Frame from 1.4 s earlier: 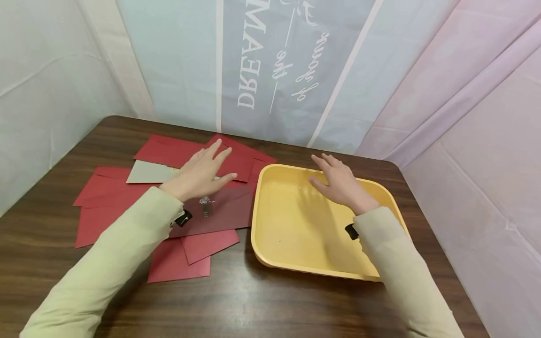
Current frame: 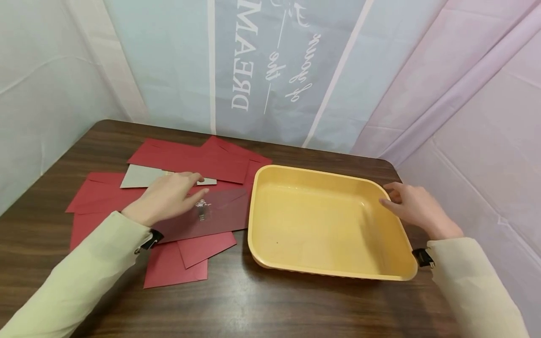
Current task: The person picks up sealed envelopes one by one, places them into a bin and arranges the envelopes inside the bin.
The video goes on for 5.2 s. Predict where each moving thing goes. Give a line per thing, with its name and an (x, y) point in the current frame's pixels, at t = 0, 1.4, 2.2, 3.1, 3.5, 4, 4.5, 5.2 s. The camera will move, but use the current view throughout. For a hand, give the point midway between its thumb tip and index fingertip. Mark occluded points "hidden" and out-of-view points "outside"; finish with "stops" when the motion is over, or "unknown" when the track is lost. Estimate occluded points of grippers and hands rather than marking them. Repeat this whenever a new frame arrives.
left hand: (205, 189) (171, 202) (160, 217) (164, 222) (166, 222) (164, 220) (162, 219) (160, 218)
right hand: (387, 194) (399, 227) stops

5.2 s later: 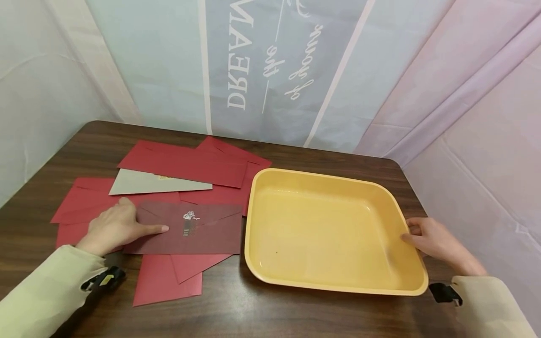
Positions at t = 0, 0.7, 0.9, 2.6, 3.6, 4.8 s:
maroon envelope with silver emblem: (186, 228) (184, 228) (185, 226) (183, 186) (245, 202) (296, 215)
left hand: (150, 228) (145, 215) (144, 210) (124, 171) (200, 182) (264, 198)

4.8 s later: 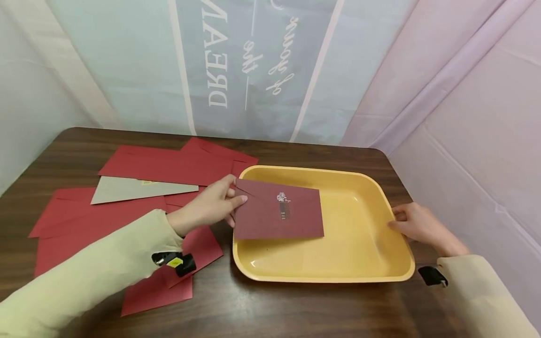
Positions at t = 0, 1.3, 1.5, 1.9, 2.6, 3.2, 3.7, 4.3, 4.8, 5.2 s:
maroon envelope with silver emblem: (281, 211) (300, 224) (301, 226) stops
left hand: (248, 197) (268, 205) (266, 206) (267, 203) (265, 213) (272, 206) (269, 214) (233, 198) (207, 190) (196, 190)

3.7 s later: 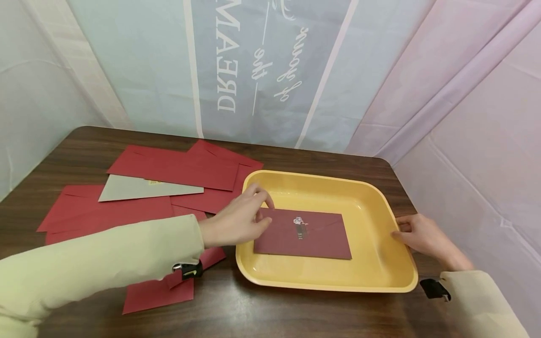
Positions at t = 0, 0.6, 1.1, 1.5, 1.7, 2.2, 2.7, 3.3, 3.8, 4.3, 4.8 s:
left hand: (274, 217) (240, 200) (214, 191) (203, 191) (197, 189) (189, 182) (179, 171) (176, 166) (174, 164) (173, 170) (175, 174)

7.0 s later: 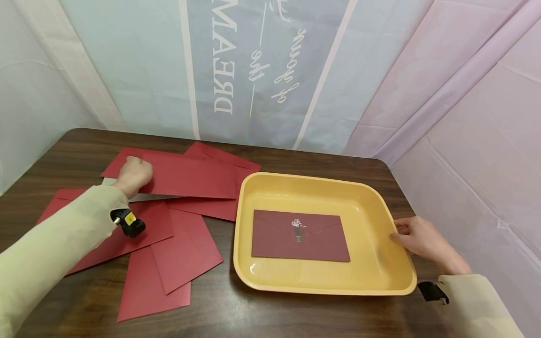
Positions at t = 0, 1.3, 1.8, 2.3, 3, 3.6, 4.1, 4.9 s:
plain red envelope: hidden hidden (214, 185) (227, 194) (248, 208) (270, 214) (286, 218) (303, 229)

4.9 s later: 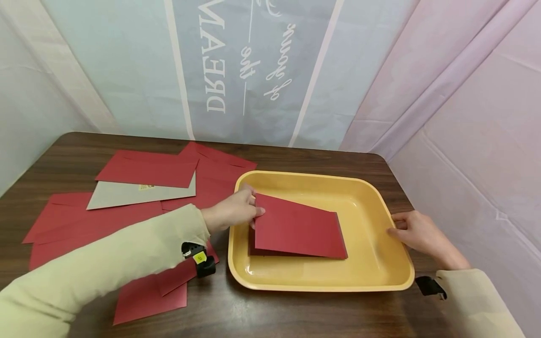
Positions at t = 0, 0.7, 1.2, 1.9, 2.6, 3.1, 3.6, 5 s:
left hand: (264, 203) (266, 211) (261, 212) (261, 212) (264, 216) (260, 194) (242, 187) (197, 195)

